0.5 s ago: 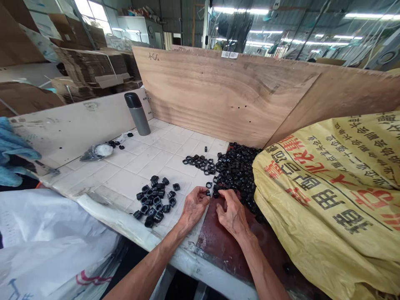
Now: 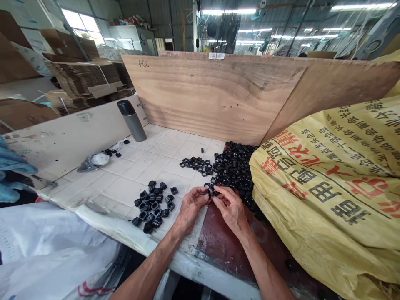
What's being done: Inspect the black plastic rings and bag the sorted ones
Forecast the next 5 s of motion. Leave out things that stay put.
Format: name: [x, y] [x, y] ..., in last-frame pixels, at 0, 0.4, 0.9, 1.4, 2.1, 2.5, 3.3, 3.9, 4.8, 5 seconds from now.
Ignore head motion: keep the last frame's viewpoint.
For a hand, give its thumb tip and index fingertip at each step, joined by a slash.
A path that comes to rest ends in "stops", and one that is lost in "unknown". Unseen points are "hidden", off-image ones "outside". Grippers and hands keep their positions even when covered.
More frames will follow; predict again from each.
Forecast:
left hand: [210, 195]/[208, 190] [211, 198]/[210, 191] [215, 201]/[213, 194] [215, 201]/[214, 194] [215, 201]/[213, 194] [214, 201]/[213, 193] [215, 200]/[213, 193] [215, 203]/[215, 196] stops
right hand: [217, 197]/[213, 190] [216, 198]/[216, 194] [217, 199]/[214, 194] [217, 199]/[215, 194] [216, 199]/[213, 195] [216, 200]/[214, 193] [219, 197]/[218, 193] [217, 198]/[217, 200] [217, 200]/[213, 194] [218, 198]/[218, 206]

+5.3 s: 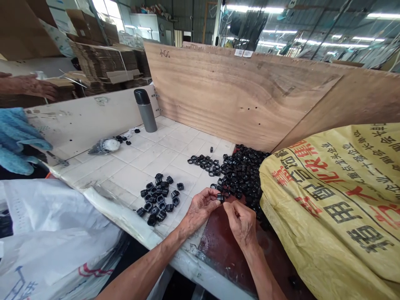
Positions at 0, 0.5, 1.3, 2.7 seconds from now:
black plastic ring: [221, 197] [222, 202] [203, 211] [169, 225]
left hand: [222, 203]/[220, 196] [225, 206]/[223, 199] [199, 215]/[205, 212] [212, 206]/[214, 195]
right hand: [226, 204]/[226, 215] [226, 201]/[225, 206] [222, 202]/[224, 210] [220, 202]/[221, 198]

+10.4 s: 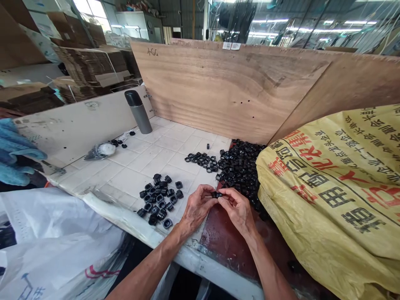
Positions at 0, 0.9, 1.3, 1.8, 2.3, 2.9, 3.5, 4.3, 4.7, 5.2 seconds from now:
black plastic ring: [216, 194] [220, 198] [219, 197] [218, 196] [218, 196] [217, 196] [216, 198] [173, 215] stops
left hand: [217, 200]/[214, 192] [220, 203]/[221, 196] [220, 202]/[219, 195] [219, 201]/[219, 195] [218, 200]/[218, 194] [219, 201]/[219, 195] [219, 202]/[220, 197] [219, 196]/[226, 188] [219, 200]/[221, 195] [218, 200]/[223, 193]
right hand: [221, 198]/[219, 193] [223, 197]/[222, 192] [222, 198]/[220, 197] [223, 197]/[221, 199] [222, 197]/[223, 204] [221, 196]/[221, 199] [222, 198]/[219, 200] [234, 199]/[233, 191] [241, 199]/[239, 191] [230, 197]/[228, 193]

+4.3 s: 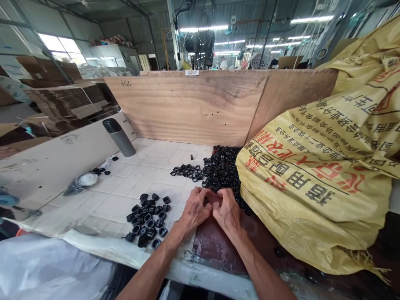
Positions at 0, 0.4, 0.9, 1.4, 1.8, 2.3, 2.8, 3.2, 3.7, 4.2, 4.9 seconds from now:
left hand: [206, 201]/[211, 193] [207, 206]/[207, 200] [205, 205]/[209, 198] [207, 204]/[209, 197] [208, 201]/[209, 193] [208, 202]/[208, 196] stops
right hand: [219, 201]/[218, 194] [226, 199]/[223, 193] [215, 200]/[214, 197] [209, 200]/[211, 193] [211, 198]/[208, 194] [212, 199]/[210, 194] [212, 198]/[206, 197] [212, 198]/[212, 191] [210, 199]/[211, 200] stops

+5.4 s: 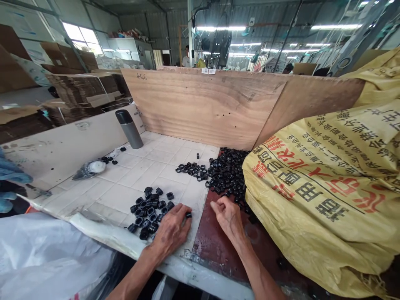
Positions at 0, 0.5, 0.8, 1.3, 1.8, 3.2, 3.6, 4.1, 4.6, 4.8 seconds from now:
black plastic ring: [188, 215] [178, 207] stops
black plastic ring: hidden hidden [212, 199] [217, 202] [214, 198] [216, 198] [214, 197] [213, 204] [192, 202] [182, 201]
left hand: [188, 216]/[192, 213] [207, 192]/[210, 182] [209, 202]/[215, 195] [214, 208]/[217, 200] [214, 201]/[213, 196] [217, 203]/[216, 197] [215, 201]/[214, 195] [212, 207]/[218, 202] [185, 209]/[189, 208] [208, 199]/[214, 191]
right hand: [216, 203]/[217, 207] [222, 200]/[220, 199] [225, 204]/[221, 198] [220, 204]/[220, 199] [217, 202]/[217, 197] [218, 196]/[216, 197] [219, 197]/[218, 206] [215, 201]/[216, 208] [231, 201]/[231, 196] [228, 200]/[225, 191]

